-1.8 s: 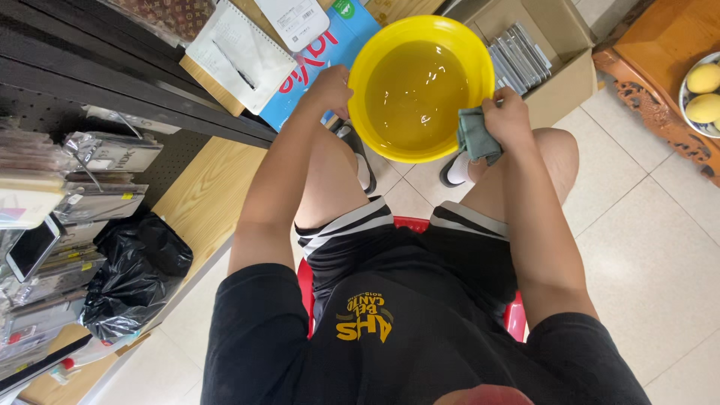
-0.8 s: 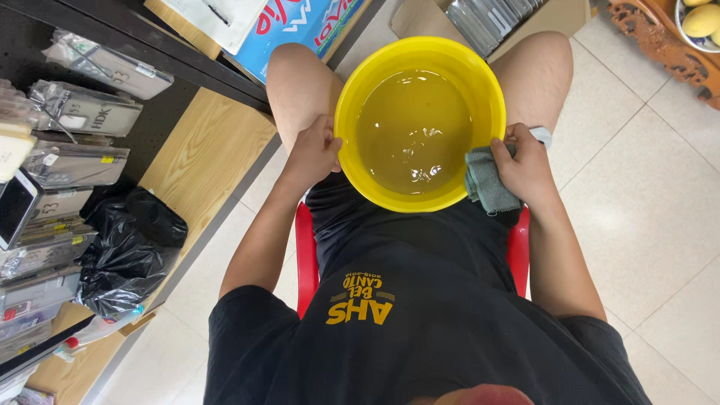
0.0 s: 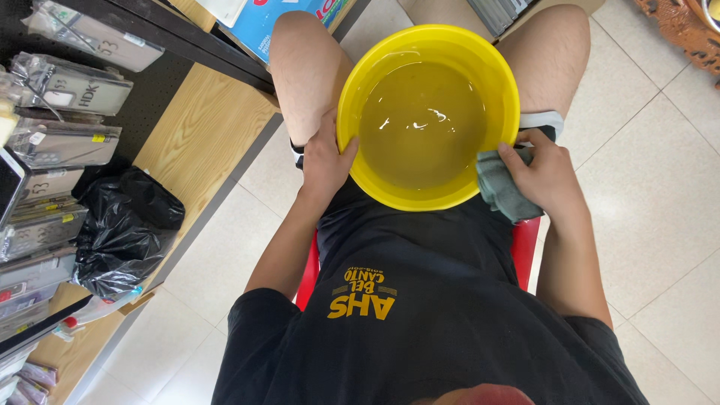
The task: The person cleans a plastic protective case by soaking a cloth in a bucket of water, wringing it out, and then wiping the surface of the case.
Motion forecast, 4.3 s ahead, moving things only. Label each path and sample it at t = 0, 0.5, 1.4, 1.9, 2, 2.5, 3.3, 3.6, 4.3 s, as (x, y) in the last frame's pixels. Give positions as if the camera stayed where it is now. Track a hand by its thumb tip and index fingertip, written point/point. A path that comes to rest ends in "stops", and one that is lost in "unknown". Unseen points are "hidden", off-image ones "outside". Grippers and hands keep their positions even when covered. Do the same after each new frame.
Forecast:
grey-green cloth: (503, 185) (455, 115) (405, 126) (420, 128) (421, 128) (417, 135) (419, 129) (421, 126) (424, 131)
left hand: (358, 137)/(341, 110) (354, 139)/(339, 113) (358, 143)/(352, 85) (393, 131)/(410, 104) (394, 133)/(411, 109) (384, 131)/(409, 108) (398, 129)/(407, 105) (404, 140)/(407, 109) (407, 117)/(401, 93)
right hand: (499, 143)/(512, 146) (451, 122)/(456, 93) (404, 161)/(399, 155) (408, 162)/(409, 163) (407, 163)/(409, 163) (415, 162)/(410, 156) (426, 116)/(429, 107) (418, 146)/(419, 121) (434, 115)/(426, 110)

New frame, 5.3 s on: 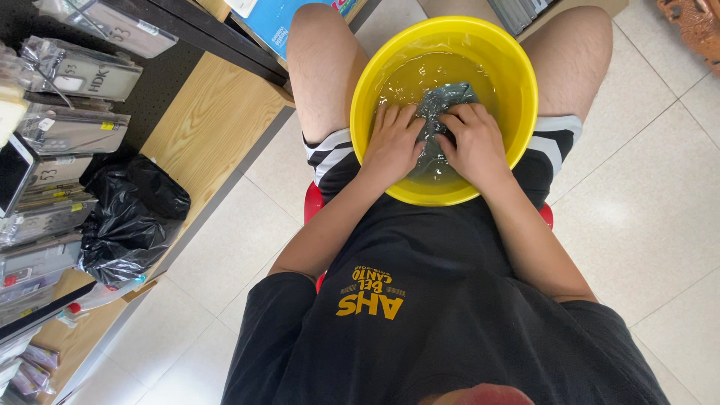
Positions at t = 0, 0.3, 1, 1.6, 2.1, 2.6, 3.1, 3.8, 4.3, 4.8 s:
grey-green cloth: (440, 119) (439, 123) (439, 128) (440, 124) (439, 124) (437, 119) (426, 128) (429, 126) stops
left hand: (421, 143)/(422, 124) (421, 144)/(423, 124) (411, 137)/(412, 119) (417, 119)/(415, 115) (420, 117)/(414, 103) (427, 133)/(417, 104) (427, 150)/(428, 113) stops
right hand: (440, 137)/(439, 120) (440, 137)/(440, 112) (464, 126)/(456, 106) (472, 114)/(463, 107) (465, 122)/(464, 109) (460, 111)/(469, 98) (431, 129)/(440, 115) (433, 133)/(432, 129) (439, 126)/(438, 125) (430, 134)/(424, 130)

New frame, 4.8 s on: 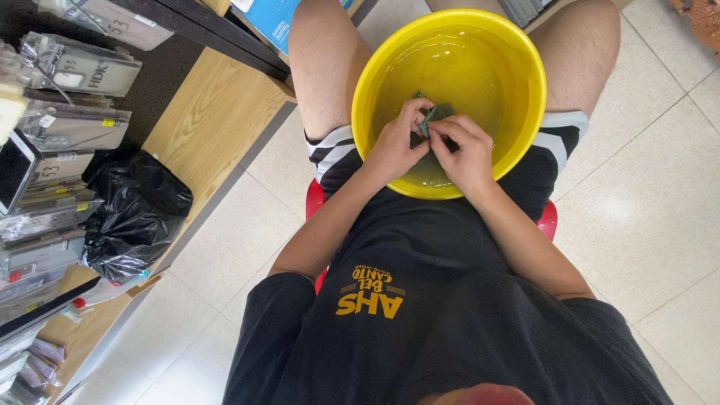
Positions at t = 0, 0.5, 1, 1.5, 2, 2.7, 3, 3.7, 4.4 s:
yellow plastic basin: (449, 105) (449, 105) (449, 105) (449, 105) (448, 103) (451, 63) (451, 35) outside (437, 11)
grey-green cloth: (432, 120) (433, 119) (433, 123) (441, 129) (439, 125) (440, 47) outside outside outside
left hand: (428, 145)/(429, 107) (426, 148)/(431, 106) (427, 135)/(430, 109) (428, 135)/(432, 114) (426, 125)/(430, 105) (437, 31)/(446, 5) outside outside outside/(434, 8)
right hand: (432, 131)/(425, 126) (429, 133)/(425, 130) (446, 126)/(439, 123) (529, 32)/(540, 28) (498, 57)/(495, 63) (492, 14)/(484, 22) outside/(485, 4) outside (471, 18)/(472, 13)

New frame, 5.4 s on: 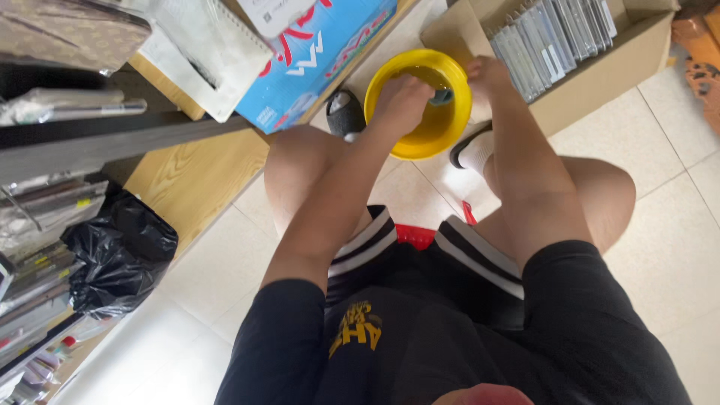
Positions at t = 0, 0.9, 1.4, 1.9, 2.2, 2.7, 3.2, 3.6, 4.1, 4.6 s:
grey-green cloth: (442, 97) (455, 122) (454, 120) (457, 115) (451, 116) (465, 117) (466, 117) (471, 115) (459, 109) (455, 110)
left hand: (419, 105)/(429, 99) (452, 126)/(467, 113) (452, 124)/(468, 113) (452, 122)/(469, 112) (446, 120)/(465, 112) (437, 105)/(441, 100) (456, 114)/(460, 116) (447, 84)/(478, 79) (439, 62)/(463, 61) (443, 59)/(457, 62)
right hand: (470, 80)/(466, 73) (488, 135)/(478, 117) (481, 122)/(480, 112) (481, 124)/(476, 101) (483, 116)/(479, 107) (484, 120)/(488, 117) (505, 103)/(519, 91) (526, 108)/(520, 89) (473, 122)/(504, 142) (461, 151)/(448, 133)

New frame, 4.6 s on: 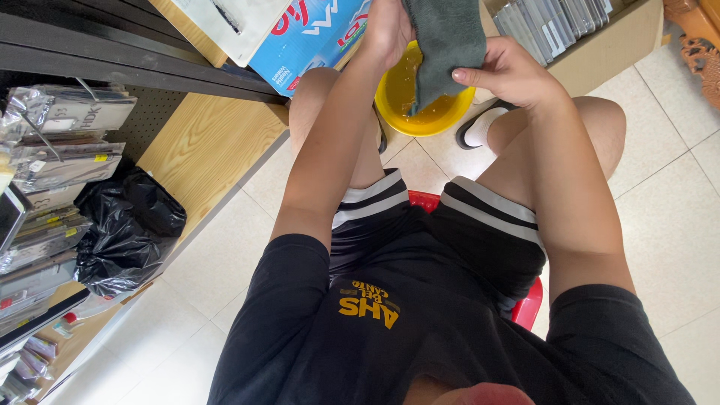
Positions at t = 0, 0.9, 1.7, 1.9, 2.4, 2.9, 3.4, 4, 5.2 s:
grey-green cloth: (447, 45) (467, 51) (465, 52) (474, 47) (479, 42) (476, 41) (463, 47) (465, 44) (452, 47)
left hand: outside/(446, 4) outside/(469, 6) (433, 5)/(462, 4) (429, 7)/(458, 1) (460, 67)/(470, 8) (452, 19)/(466, 24) (442, 3)/outside (446, 8)/(465, 18) (453, 63)/(458, 33)
right hand: (455, 78)/(441, 65) (476, 33)/(471, 23) (479, 27)/(467, 28) (499, 7)/(473, 13) (512, 1)/(479, 11) (498, 4)/(484, 6) (467, 39)/(467, 21) (468, 26)/(477, 15) (492, 14)/(480, 38)

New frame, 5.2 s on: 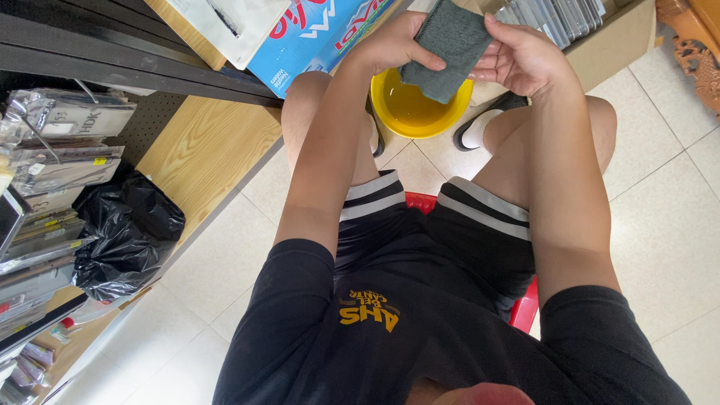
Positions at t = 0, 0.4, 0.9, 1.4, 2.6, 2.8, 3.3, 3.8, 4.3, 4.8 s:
grey-green cloth: (447, 49) (443, 34) (434, 39) (423, 73) (434, 82) (434, 81) (433, 80) (432, 78) (445, 67) (450, 83)
left hand: (448, 65)/(452, 36) (433, 38)/(444, 7) (429, 39)/(433, 20) (447, 87)/(447, 60) (426, 83)/(424, 84) (423, 84)/(422, 87) (423, 86)/(422, 90) (427, 82)/(429, 74) (431, 53)/(442, 45) (438, 64)/(448, 58)
right hand: (485, 17)/(474, 41) (498, 13)/(455, 29) (490, 47)/(492, 18) (439, 73)/(429, 24) (441, 85)/(436, 83) (439, 83)/(440, 87) (436, 85)/(438, 89) (435, 76)/(435, 75) (450, 20)/(436, 49) (425, 76)/(432, 81)

